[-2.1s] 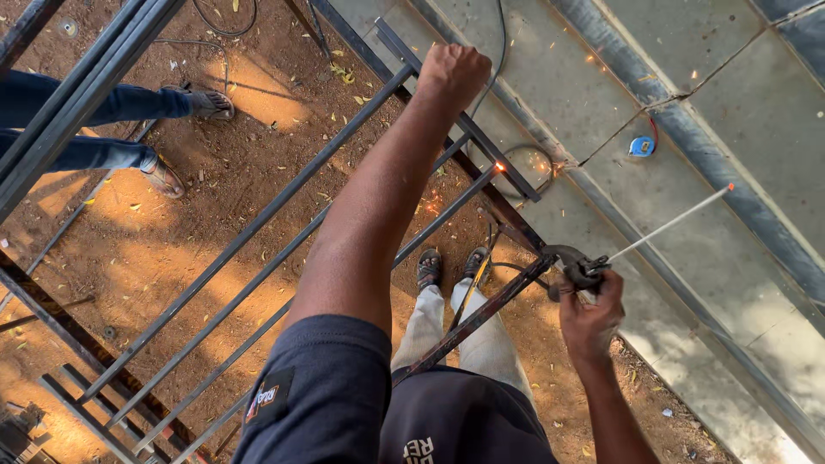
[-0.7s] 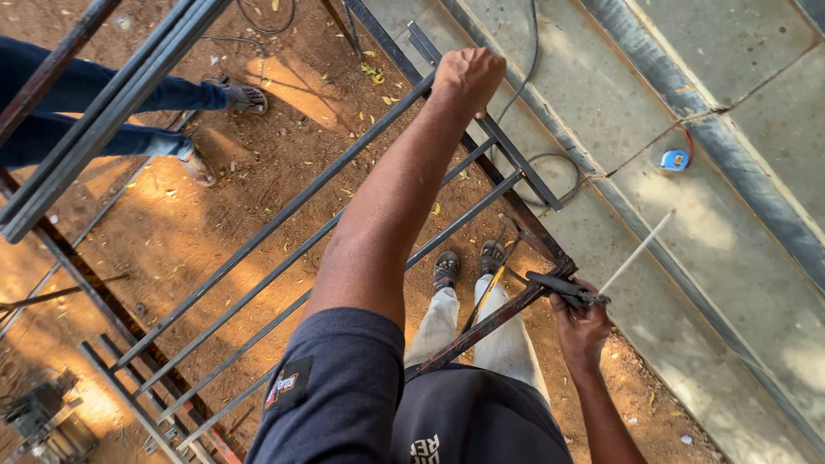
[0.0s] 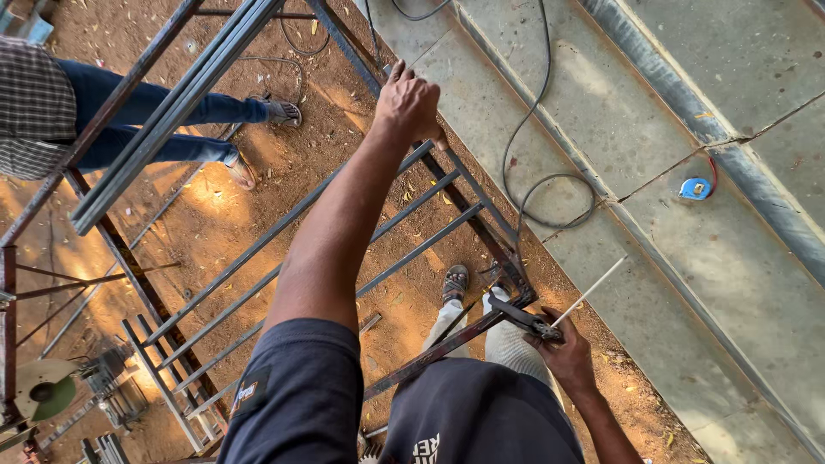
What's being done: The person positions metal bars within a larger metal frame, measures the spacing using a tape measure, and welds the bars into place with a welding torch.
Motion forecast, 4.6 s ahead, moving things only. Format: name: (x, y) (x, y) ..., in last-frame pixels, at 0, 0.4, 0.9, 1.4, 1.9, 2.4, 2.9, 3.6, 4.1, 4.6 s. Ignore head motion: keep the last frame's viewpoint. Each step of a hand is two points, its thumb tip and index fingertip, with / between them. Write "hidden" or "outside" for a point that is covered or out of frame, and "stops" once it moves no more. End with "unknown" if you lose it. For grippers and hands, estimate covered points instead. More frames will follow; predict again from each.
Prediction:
white and green tape measure: hidden hidden outside outside (218, 452) (327, 367) (484, 259) (497, 233) (508, 228) (511, 226)
gray square metal bar: (264, 237) (269, 233) (279, 221) (279, 221) (279, 221) (279, 221) (298, 215) (306, 216) (309, 213) (312, 212)
left hand: (447, 151)/(421, 112) (447, 148)/(421, 113) (426, 229)/(415, 202) (268, 432)/(228, 459) (283, 409)/(271, 395) (383, 324)/(382, 314) (354, 186)/(325, 164) (350, 164)/(343, 166) (355, 162)/(347, 166) (356, 160)/(349, 164)
right hand: (524, 338)/(545, 309) (555, 345)/(574, 319) (570, 367)/(580, 345) (518, 315)/(521, 295) (336, 413)/(313, 375) (395, 341)/(385, 310) (506, 259)/(510, 243) (502, 248)/(511, 237) (508, 240)/(516, 235) (509, 238)/(517, 234)

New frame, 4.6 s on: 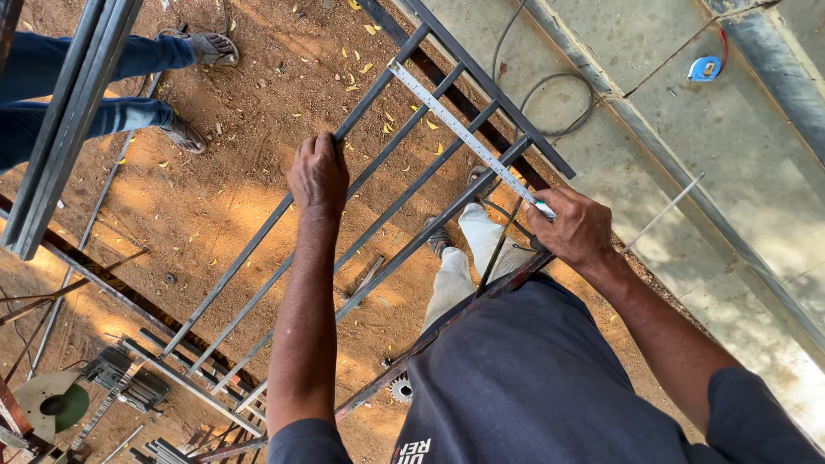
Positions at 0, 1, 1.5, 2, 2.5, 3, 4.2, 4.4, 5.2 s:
black welding electrode holder with rod: hidden hidden hidden hidden hidden (586, 238) (490, 163) (491, 161) (481, 153)
white and green tape measure: (545, 210) (547, 203) (449, 268) (322, 416) (313, 426) stops
gray square metal bar: (291, 196) (297, 190) (303, 151) (303, 151) (303, 151) (303, 151) (292, 212) stops
left hand: (339, 140)/(330, 146) (343, 131)/(334, 136) (467, 271)/(446, 239) (327, 409)/(314, 417) (311, 417)/(294, 434) (280, 291)/(258, 284) (382, 88)/(374, 94) (381, 90)/(375, 91) (387, 86)/(379, 83)
right hand: (530, 208)/(537, 200) (530, 203)/(539, 190) (443, 281)/(432, 233) (519, 259)/(523, 235) (556, 245)/(559, 236) (573, 237)/(576, 230) (493, 182)/(509, 127) (494, 179)/(508, 127) (487, 170)/(498, 119)

